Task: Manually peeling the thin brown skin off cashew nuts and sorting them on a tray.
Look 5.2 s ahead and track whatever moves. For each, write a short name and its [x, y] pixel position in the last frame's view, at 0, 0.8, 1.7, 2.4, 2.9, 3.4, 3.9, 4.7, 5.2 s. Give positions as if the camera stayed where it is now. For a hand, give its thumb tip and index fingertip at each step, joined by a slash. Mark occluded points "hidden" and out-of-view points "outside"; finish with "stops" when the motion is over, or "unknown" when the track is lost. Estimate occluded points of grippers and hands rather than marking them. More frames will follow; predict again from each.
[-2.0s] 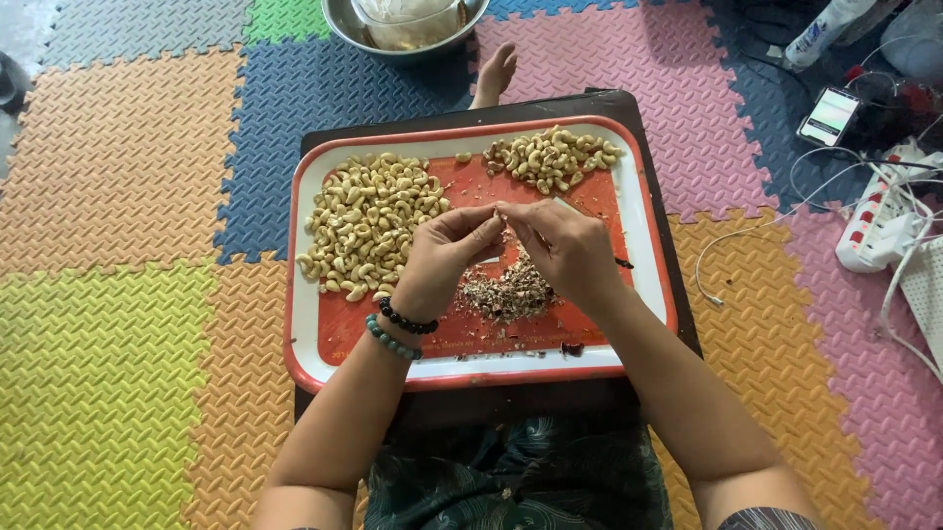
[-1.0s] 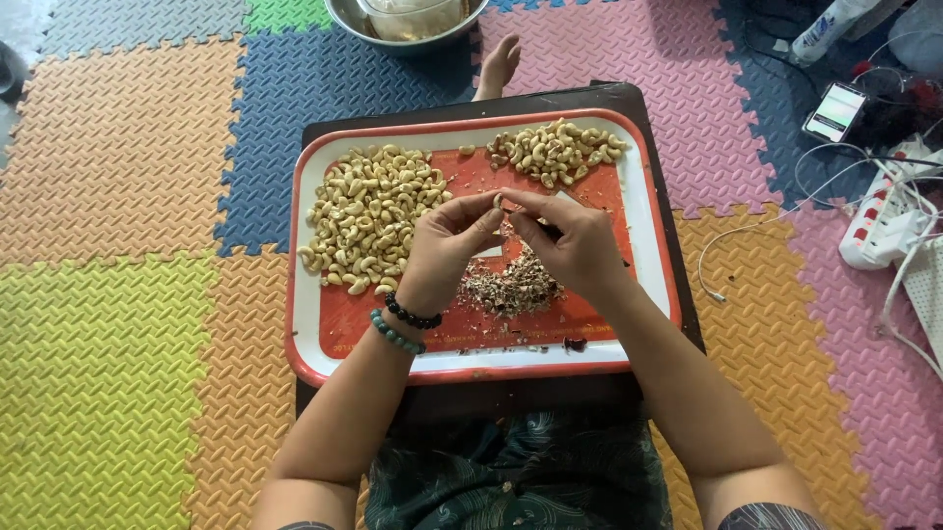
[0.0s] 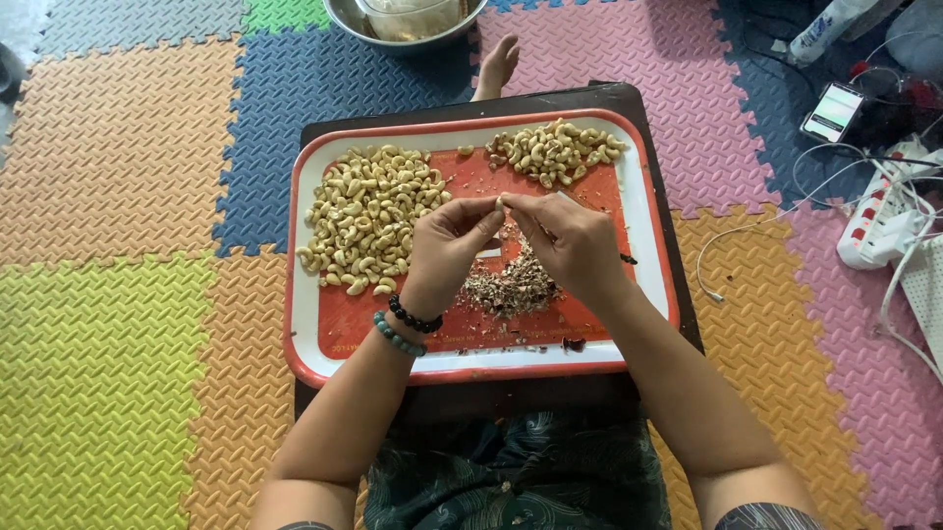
small black-handled peeling knife: [553, 233] [554, 224] [552, 229] [637, 162] [621, 167] [613, 166] [587, 179] [552, 225] [554, 231]
cashew nut: [500, 202] [499, 198] [499, 202] [461, 190] hidden hidden hidden hidden hidden
cashew nut: hidden hidden hidden hidden hidden [592, 163] [546, 185] [498, 199] [496, 204]
left hand: [504, 213]/[498, 201] [500, 209]/[499, 196] [501, 208]/[499, 197] [461, 199]/[457, 183] [462, 219]/[478, 184] [469, 226]/[489, 187] [494, 219]/[496, 190] [498, 208]/[494, 194] [497, 210]/[495, 199]
right hand: [517, 205]/[504, 195] [516, 208]/[507, 186] [514, 208]/[505, 196] [615, 162]/[628, 111] [605, 177]/[620, 106] [591, 175]/[600, 117] [551, 186]/[563, 130] [514, 211]/[506, 188] [517, 209]/[506, 202]

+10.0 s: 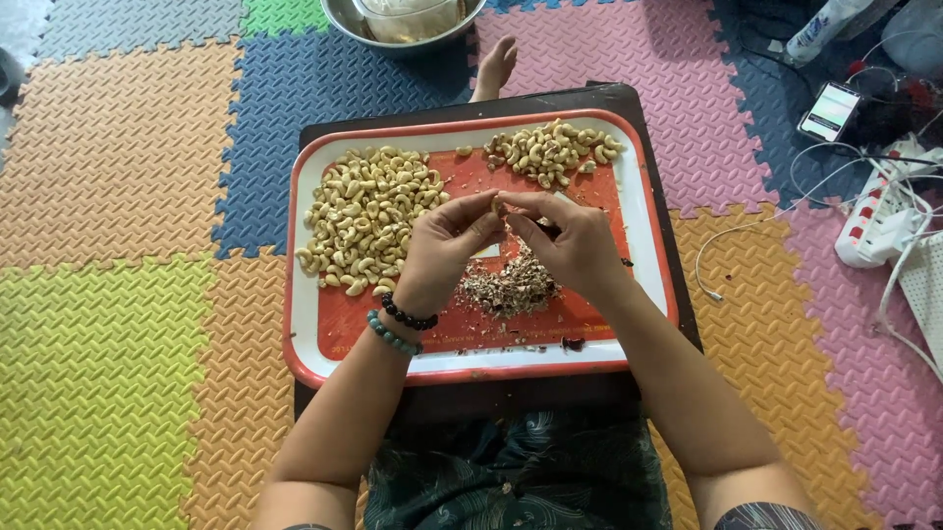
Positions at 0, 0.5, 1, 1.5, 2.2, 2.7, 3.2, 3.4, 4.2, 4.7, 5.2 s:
small black-handled peeling knife: [548, 228] [551, 232] [549, 234] [549, 229] [573, 208] [555, 229] stops
right hand: [509, 216]/[506, 196] [514, 210]/[507, 201] [512, 213]/[504, 199] [512, 214]/[505, 197] [539, 191]/[545, 145] [517, 213]/[506, 193] [510, 219]/[506, 201] [509, 218]/[507, 201] [518, 214]/[508, 191] [516, 209]/[503, 195] [514, 215]/[502, 198]

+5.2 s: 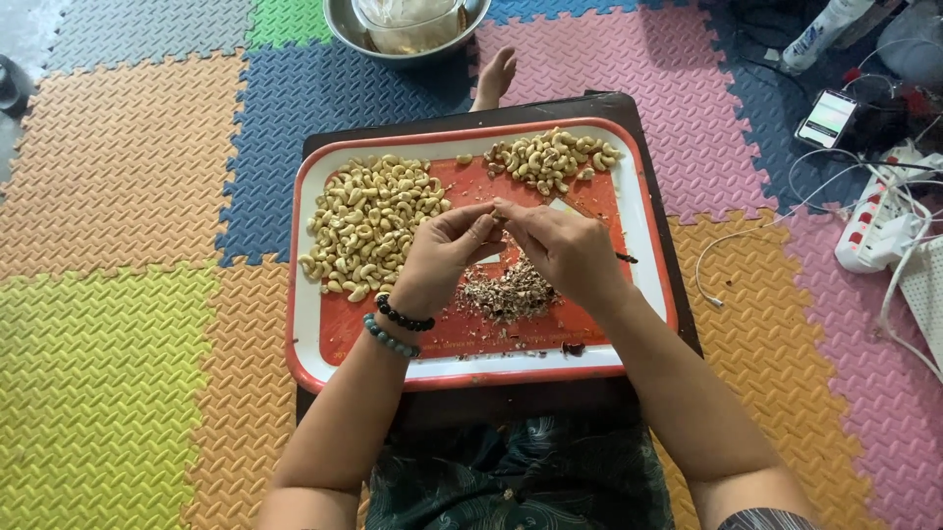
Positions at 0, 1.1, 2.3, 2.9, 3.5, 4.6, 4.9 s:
small black-handled peeling knife: [551, 236] [546, 237] [547, 232] [546, 240] [556, 234] [629, 167] [628, 170]
cashew nut: hidden hidden hidden hidden hidden [613, 156] [588, 172]
left hand: [485, 218]/[494, 204] [485, 218]/[490, 204] [478, 207]/[488, 204] [481, 211]/[488, 215] [483, 204]/[491, 211] [451, 219]/[443, 193] [488, 220]/[489, 200]
right hand: [510, 221]/[498, 204] [510, 221]/[499, 202] [508, 219]/[501, 202] [509, 219]/[498, 210] [522, 210]/[507, 198] [619, 176]/[618, 119] [596, 183]/[609, 127]

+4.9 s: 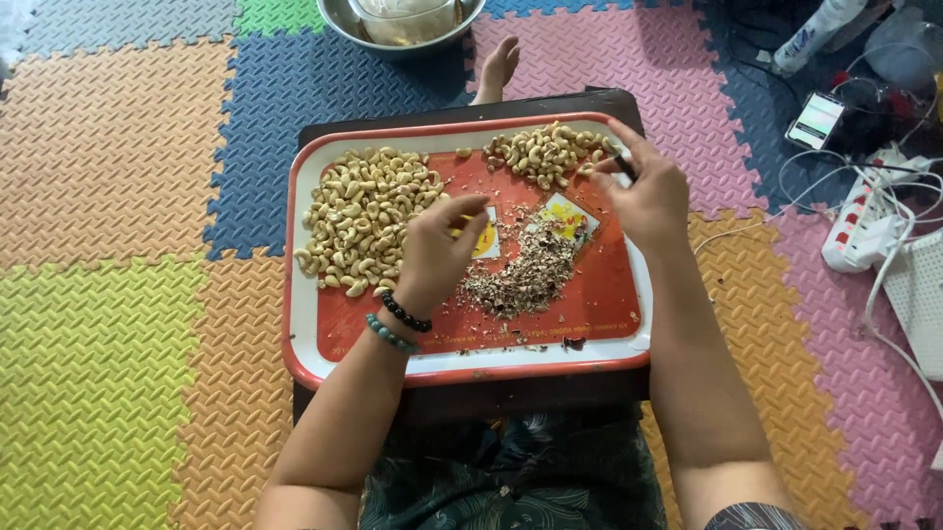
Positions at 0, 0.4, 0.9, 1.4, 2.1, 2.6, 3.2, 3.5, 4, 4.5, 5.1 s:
small black-handled peeling knife: [626, 168] [562, 216] [552, 233] stops
cashew nut: [586, 169] [513, 220] [496, 224] [488, 214] [495, 213] stops
left hand: [487, 217]/[488, 196] [502, 225]/[504, 210] [478, 212]/[486, 205] [482, 216]/[479, 191] [489, 222]/[487, 200] [493, 226]/[493, 204] stops
right hand: [594, 180]/[608, 125] [517, 224]/[534, 157] [514, 222]/[502, 204] [513, 224]/[499, 208] [512, 222]/[498, 203] [514, 218]/[506, 206] [517, 217]/[508, 203] [514, 219]/[504, 211] [506, 225]/[506, 201] stops

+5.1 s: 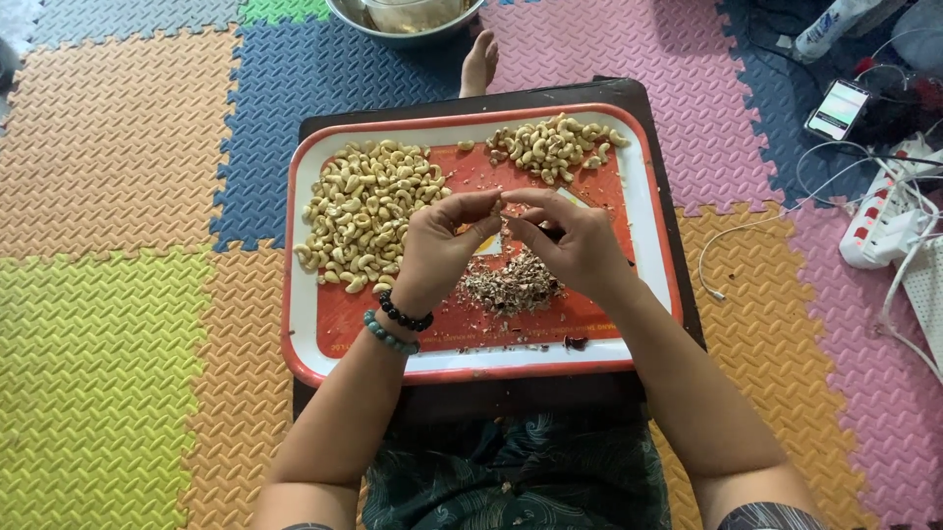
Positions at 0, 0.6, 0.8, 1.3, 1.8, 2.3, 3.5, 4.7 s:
right hand: [507, 221]/[505, 193] [511, 221]/[505, 196] [511, 221]/[505, 196] [522, 204]/[508, 194] [515, 212]/[504, 197] stops

